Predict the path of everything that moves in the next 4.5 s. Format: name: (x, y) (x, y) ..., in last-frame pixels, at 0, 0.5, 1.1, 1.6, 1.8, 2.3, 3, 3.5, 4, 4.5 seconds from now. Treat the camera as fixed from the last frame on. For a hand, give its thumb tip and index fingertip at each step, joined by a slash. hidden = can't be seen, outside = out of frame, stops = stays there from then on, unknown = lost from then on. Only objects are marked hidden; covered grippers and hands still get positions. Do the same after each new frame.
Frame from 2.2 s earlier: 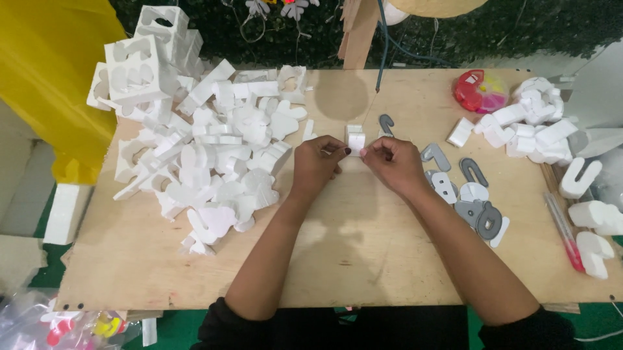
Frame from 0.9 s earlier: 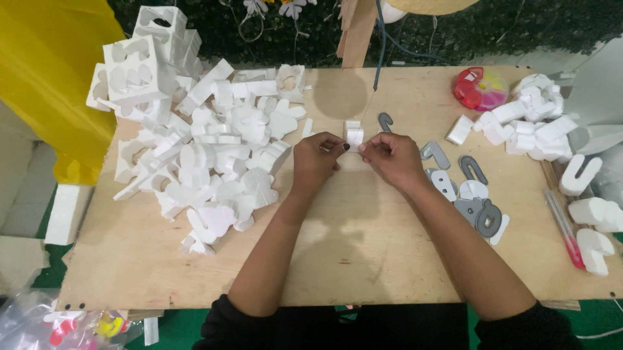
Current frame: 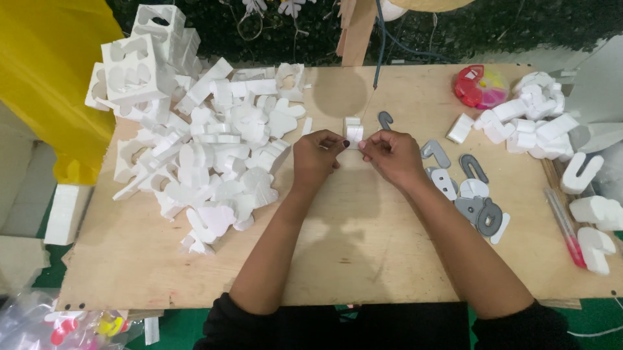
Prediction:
white foam letter r: (353, 131) (353, 131) (356, 128) (362, 124) (362, 124) (357, 124) (399, 184) hidden hidden hidden
thin white foam letter r slice: hidden hidden hidden (340, 124) (337, 128) (337, 128) (302, 134) stops
left hand: (344, 145)/(345, 142) (343, 146)/(344, 142) (341, 143)/(342, 140) (331, 138)/(327, 131) (326, 137)/(317, 125) (309, 125)/(310, 117) (286, 151)/(269, 138) (207, 134)/(176, 109) (253, 155)/(241, 132) (269, 204)/(242, 129)
right hand: (367, 145)/(362, 151) (367, 144)/(363, 149) (368, 143)/(365, 148) (373, 139)/(370, 144) (382, 134)/(377, 136) (366, 117)/(372, 115) (418, 186)/(414, 178) (265, 168)/(258, 146) (284, 174)/(264, 164) (309, 184)/(309, 164)

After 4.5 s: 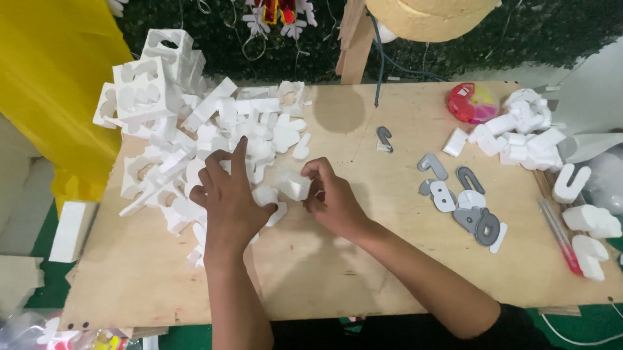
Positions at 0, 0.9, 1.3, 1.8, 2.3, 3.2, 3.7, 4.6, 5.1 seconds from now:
thick white foam chunk: (292, 185) (377, 204) (517, 210) (408, 147) stops
white foam letter J: hidden hidden hidden hidden (509, 145) (359, 184) (354, 177) (354, 171) (353, 170)
left hand: (270, 216)/(244, 145) (253, 177)/(239, 134) (262, 168)/(254, 139) (265, 165)/(262, 142) (270, 164)/(274, 145) (352, 208)/(353, 192) (347, 195)/(346, 184) (343, 189)/(346, 176) (344, 188)/(346, 176)
right hand: (308, 197)/(308, 177) (384, 223)/(387, 204) (515, 229)/(538, 213) (461, 147)/(456, 119) (481, 150)/(494, 143) (367, 200)/(371, 185) (364, 196)/(367, 185) (362, 191)/(365, 182) (362, 189)/(365, 182)

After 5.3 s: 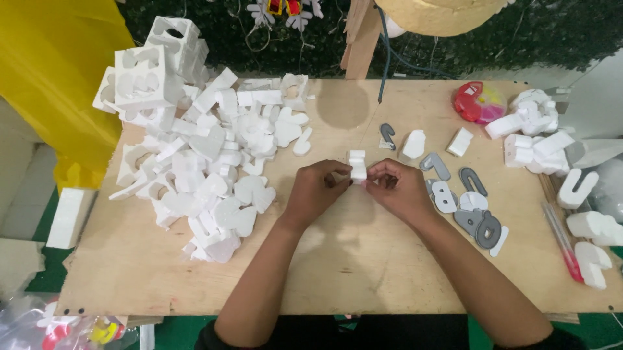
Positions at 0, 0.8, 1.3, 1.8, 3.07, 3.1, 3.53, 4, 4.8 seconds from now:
left hand: (346, 184)/(348, 170) (349, 182)/(348, 171) (351, 178)/(349, 169) (347, 180)/(350, 169) (345, 177)/(349, 165) (345, 176)/(349, 165) (345, 177)/(349, 164) (345, 174)/(349, 161) (344, 171)/(350, 158)
right hand: (365, 184)/(368, 178) (364, 183)/(367, 170) (364, 182)/(367, 168) (366, 180)/(367, 168) (366, 178)/(366, 169) (367, 178)/(366, 169) (366, 177)/(367, 170) (366, 176)/(367, 169) (364, 171)/(366, 168)

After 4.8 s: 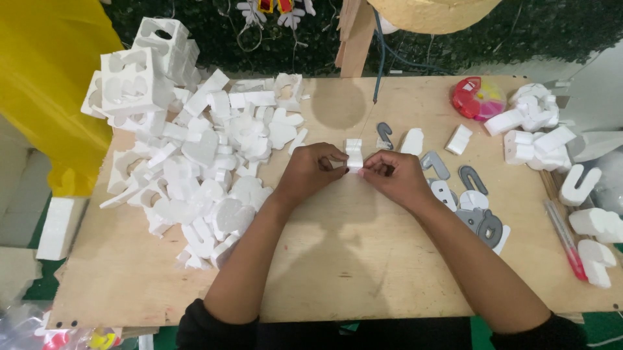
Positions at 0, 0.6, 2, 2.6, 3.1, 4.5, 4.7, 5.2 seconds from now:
white foam letter J: (354, 155) (354, 152) (354, 146) (354, 145) (355, 143) (355, 141) stops
left hand: (342, 174)/(347, 160) (341, 170)/(347, 156) (341, 164)/(347, 153) (341, 162)/(346, 151) (340, 159)/(346, 149) (341, 155)/(346, 146) (340, 155)/(345, 146) (332, 151)/(334, 144)
right hand: (362, 173)/(364, 170) (362, 171)/(364, 169) (364, 165)/(362, 167) (364, 163)/(362, 166) (365, 161)/(363, 165) (365, 157)/(362, 161) (366, 158)/(364, 161) (372, 153)/(378, 144)

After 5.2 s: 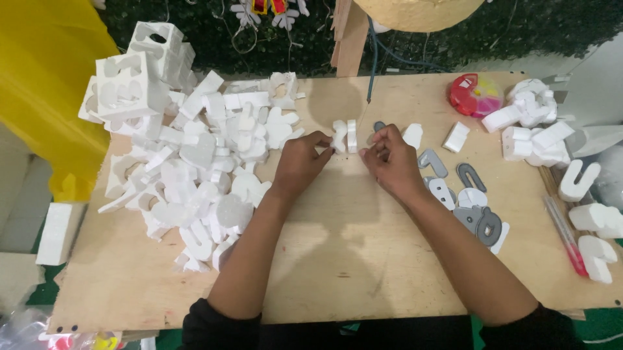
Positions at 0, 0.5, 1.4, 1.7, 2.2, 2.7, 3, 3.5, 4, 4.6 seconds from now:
white foam letter J: (351, 136) (354, 138) (395, 205) (335, 237) (233, 258) hidden hidden hidden hidden hidden
thin white foam letter J slice: (339, 136) (340, 140) (275, 124) (251, 118) (247, 124) stops
white foam letter B: (516, 144) (516, 144) (516, 144) (516, 144) (516, 144) (513, 143) (513, 141) (510, 141) (472, 138) (346, 185)
left hand: (328, 150)/(330, 143) (322, 151)/(334, 132) (323, 165)/(318, 150) (266, 171)/(255, 148) (269, 168)/(269, 163) (296, 300)/(278, 277) (259, 259)/(257, 260) (352, 209)/(333, 216) (317, 180)/(319, 158) (349, 211)/(335, 193)
right hand: (367, 151)/(373, 142) (376, 156)/(355, 131) (407, 209)/(400, 204) (346, 244)/(342, 230) (355, 218)/(348, 216) (506, 146)/(527, 153) (512, 154)/(527, 156) (507, 155)/(525, 152) (478, 150)/(490, 154) (360, 196)/(360, 193)

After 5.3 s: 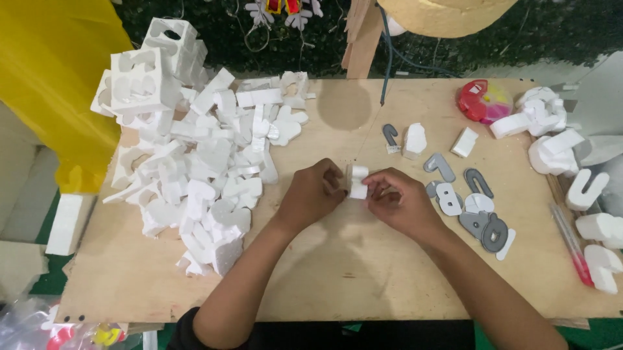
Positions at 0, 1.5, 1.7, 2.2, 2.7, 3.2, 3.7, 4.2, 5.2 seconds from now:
white foam letter B: (357, 182) (358, 172) (358, 171) (359, 169) (359, 167) (360, 165) (359, 163) stops
left hand: (343, 194)/(338, 179) (346, 188)/(350, 172) (347, 186)/(349, 172) (348, 184)/(350, 170) (349, 182)/(351, 169) (348, 181)/(351, 167) (349, 179)/(350, 166) stops
right hand: (367, 204)/(364, 185) (367, 191)/(371, 180) (367, 190)/(371, 179) (367, 186)/(371, 176) (369, 184)/(371, 175) (368, 184)/(371, 176) (368, 182)/(371, 175) stops

